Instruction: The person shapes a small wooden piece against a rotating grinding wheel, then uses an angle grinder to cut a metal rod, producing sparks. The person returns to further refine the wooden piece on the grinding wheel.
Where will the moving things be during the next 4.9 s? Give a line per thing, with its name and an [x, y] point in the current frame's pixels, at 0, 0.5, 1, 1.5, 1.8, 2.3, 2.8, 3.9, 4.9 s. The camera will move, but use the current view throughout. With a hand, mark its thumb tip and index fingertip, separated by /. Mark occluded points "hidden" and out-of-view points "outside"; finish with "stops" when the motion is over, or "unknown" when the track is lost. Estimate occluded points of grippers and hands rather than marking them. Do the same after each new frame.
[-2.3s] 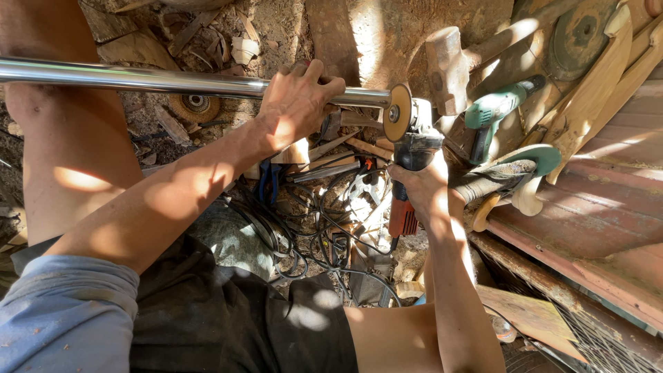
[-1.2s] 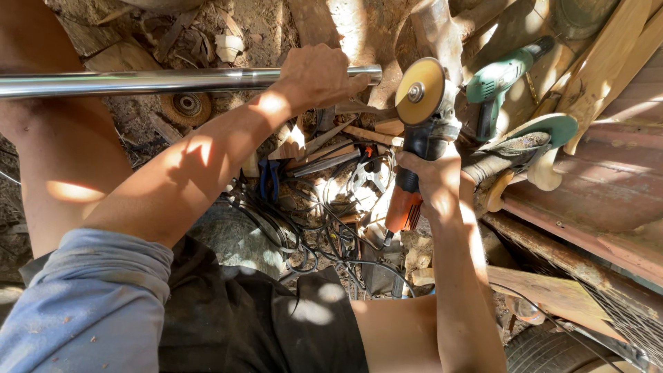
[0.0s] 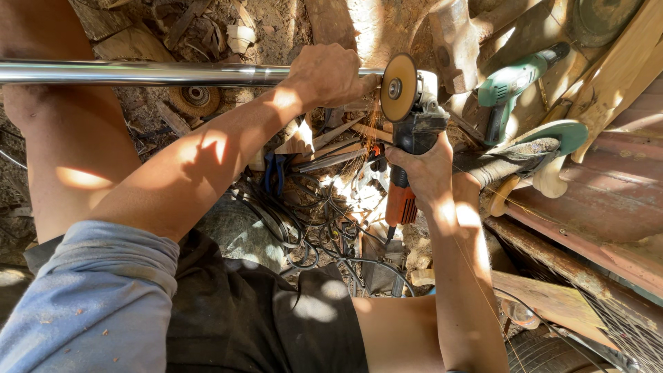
long shiny metal pipe: [189, 75] [186, 73] [188, 77] [185, 73] [185, 73] [182, 76] [178, 77] stops
left hand: [380, 78]/[336, 87] [382, 83]/[338, 91] [324, 82]/[323, 90] [324, 75]/[325, 85] [327, 75]/[326, 85] [332, 78]/[327, 84] [328, 71]/[326, 85] [316, 83]/[318, 88] [319, 80]/[318, 89]

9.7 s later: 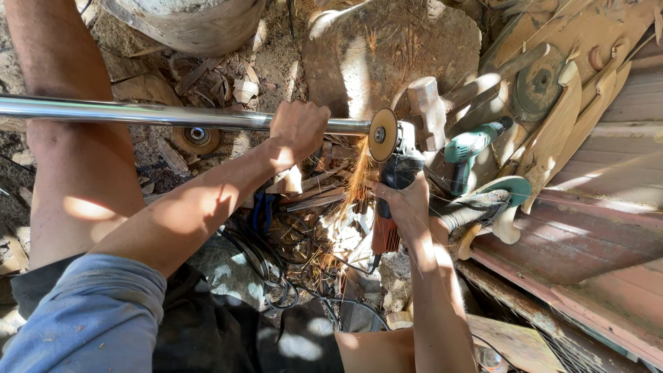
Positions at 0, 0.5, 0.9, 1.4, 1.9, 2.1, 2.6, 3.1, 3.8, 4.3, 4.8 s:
left hand: [317, 118]/[309, 127] [314, 115]/[310, 122] [314, 115]/[310, 122] [315, 117]/[310, 122] [311, 118]/[307, 121] [312, 117]/[307, 122] [313, 116]/[308, 121] [311, 117]/[309, 117] [319, 139]/[316, 136] [311, 117]/[308, 127] [318, 121]/[310, 128]
right hand: [372, 183]/[383, 166] [372, 182]/[381, 168] [372, 184]/[381, 173] [370, 184]/[378, 177] [372, 185]/[378, 175] [372, 186]/[379, 175] [371, 183]/[377, 174] [369, 186]/[374, 178] [383, 189]/[390, 184] [375, 189]/[392, 173] [381, 182]/[393, 163]

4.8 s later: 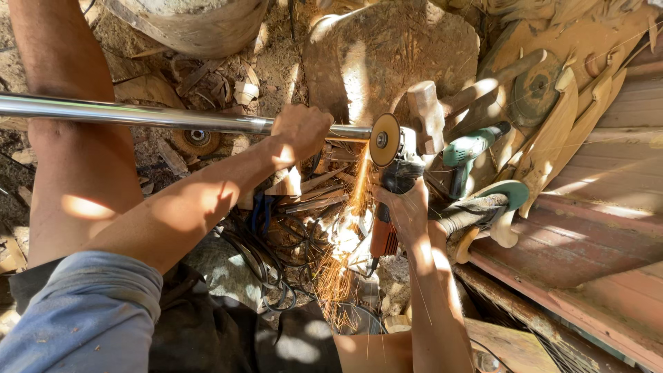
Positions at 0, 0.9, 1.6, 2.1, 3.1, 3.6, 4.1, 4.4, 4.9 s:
long shiny metal pipe: [184, 118] [185, 118] [184, 119] [184, 120] [184, 119] [190, 114] [200, 110] [196, 114] [193, 114]
left hand: [317, 124]/[309, 130] [315, 122]/[310, 129] [315, 120]/[309, 130] [313, 123]/[310, 127] [313, 123]/[313, 124] [314, 141]/[308, 134] [311, 118]/[310, 120] [309, 111]/[309, 118] [313, 115]/[307, 121]
right hand: [378, 185]/[390, 166] [372, 191]/[387, 178] stops

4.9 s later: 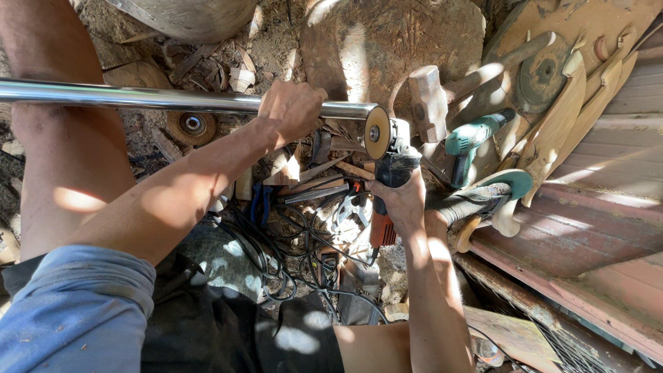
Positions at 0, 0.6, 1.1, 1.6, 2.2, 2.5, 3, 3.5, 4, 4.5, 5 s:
long shiny metal pipe: [186, 100] [183, 99] [184, 100] [184, 101] [184, 102] [184, 103] [185, 102] [187, 100] [164, 75] outside outside
orange and black angle grinder: [392, 171] [394, 166] [395, 163] [393, 167] [393, 165] [394, 165] [392, 164] [393, 163] [446, 181] [490, 192] [459, 221]
left hand: [312, 102]/[305, 108] [310, 102]/[304, 108] [312, 105]/[306, 108] [311, 101]/[306, 105] [312, 102]/[305, 109] [314, 106]/[306, 107] [314, 108]/[307, 107] [319, 104]/[312, 107] [262, 87]/[244, 88] outside [175, 94]/[179, 80]
right hand: [370, 183]/[387, 170] [370, 178]/[385, 162] [369, 174]/[379, 160] [368, 178]/[378, 166] [369, 177]/[379, 159] [369, 177]/[379, 161] [370, 175]/[378, 155] [372, 177]/[379, 167] [436, 173]/[437, 167] [496, 186]/[490, 175] [463, 190]/[453, 167]

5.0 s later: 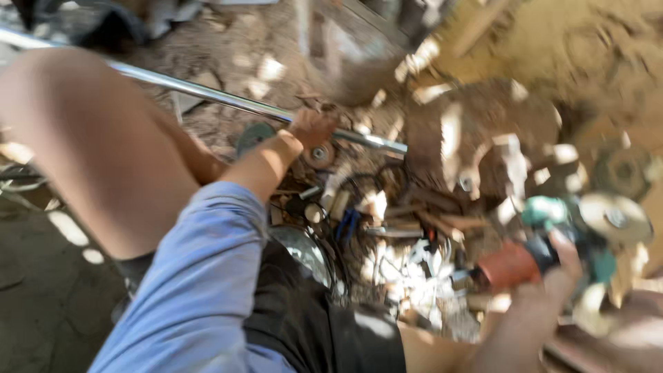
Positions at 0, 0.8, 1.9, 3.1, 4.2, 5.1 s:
long shiny metal pipe: [202, 92] [226, 65] stops
orange and black angle grinder: [549, 251] [432, 193] [382, 192] [383, 170] [399, 130] [399, 130]
small pale wooden handle: [331, 191] [331, 191] [331, 191] [380, 177] [416, 172] [399, 167]
short metal ring: [466, 184] [466, 184] [466, 184] [466, 184] [463, 161] [458, 169]
left hand: [319, 120]/[325, 113] [360, 219]/[382, 209] [337, 231]/[337, 218] [391, 187]/[386, 170] [415, 189]/[420, 158] [412, 171]/[404, 150]
right hand: [557, 220]/[547, 204] [430, 201]/[424, 198] [365, 201]/[372, 193] [388, 194]/[403, 188] [458, 173]/[470, 152] [441, 196]/[464, 170]

